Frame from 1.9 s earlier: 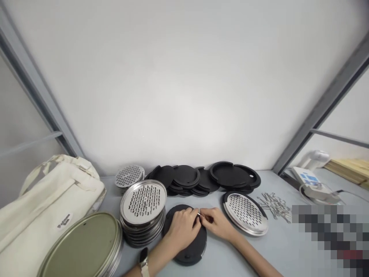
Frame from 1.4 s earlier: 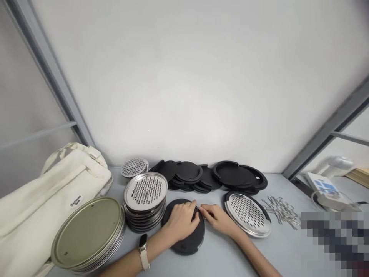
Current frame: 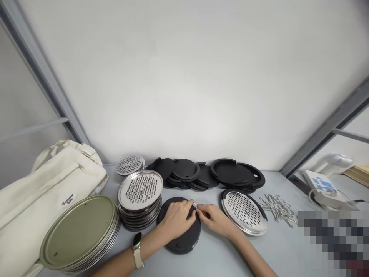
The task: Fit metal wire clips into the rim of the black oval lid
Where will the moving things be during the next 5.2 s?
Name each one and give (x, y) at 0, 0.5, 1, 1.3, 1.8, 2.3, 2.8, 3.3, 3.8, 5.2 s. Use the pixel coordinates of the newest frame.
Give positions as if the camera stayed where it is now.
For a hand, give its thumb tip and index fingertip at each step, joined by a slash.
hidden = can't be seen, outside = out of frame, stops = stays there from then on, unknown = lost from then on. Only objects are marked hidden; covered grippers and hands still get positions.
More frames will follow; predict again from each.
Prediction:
left hand: (193, 211)/(194, 203) (193, 211)/(197, 207) (192, 211)/(191, 210) (195, 216)/(193, 213) (194, 215)/(193, 211) (195, 213)/(195, 209) stops

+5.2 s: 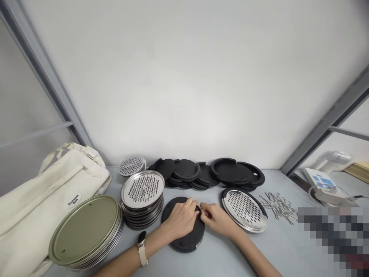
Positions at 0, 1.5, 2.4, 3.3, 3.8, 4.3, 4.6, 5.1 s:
right hand: (203, 212)/(206, 218) (202, 212)/(207, 216) (202, 212)/(206, 217) (200, 208)/(204, 216) (200, 204)/(204, 210) (200, 207)/(206, 216) (201, 205)/(203, 214) (203, 211)/(207, 216)

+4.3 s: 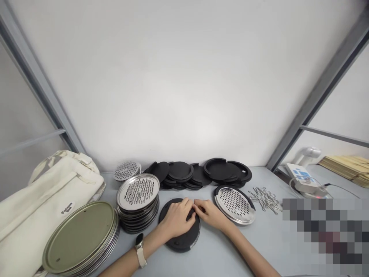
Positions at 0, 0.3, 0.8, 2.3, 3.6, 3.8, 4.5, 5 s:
left hand: (193, 214)/(192, 210) (193, 210)/(193, 204) (192, 209)/(193, 206) (192, 209)/(192, 207) (192, 209)/(195, 205) (192, 209)/(194, 204) (192, 208)/(196, 201) (191, 208)/(188, 207)

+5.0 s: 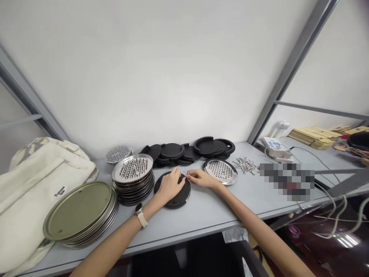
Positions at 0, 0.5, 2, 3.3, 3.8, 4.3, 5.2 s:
right hand: (186, 177)/(194, 180) (187, 178)/(193, 182) (193, 183)/(198, 182) stops

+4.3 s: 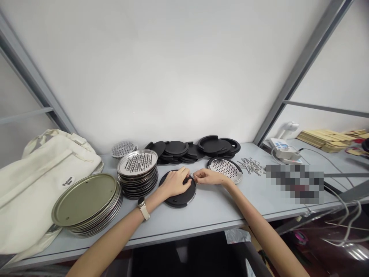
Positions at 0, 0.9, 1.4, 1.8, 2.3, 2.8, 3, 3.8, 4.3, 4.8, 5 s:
left hand: (190, 180)/(187, 178) (190, 180)/(190, 175) (191, 180)/(192, 174) (190, 180)/(192, 174) (190, 180)/(192, 172) stops

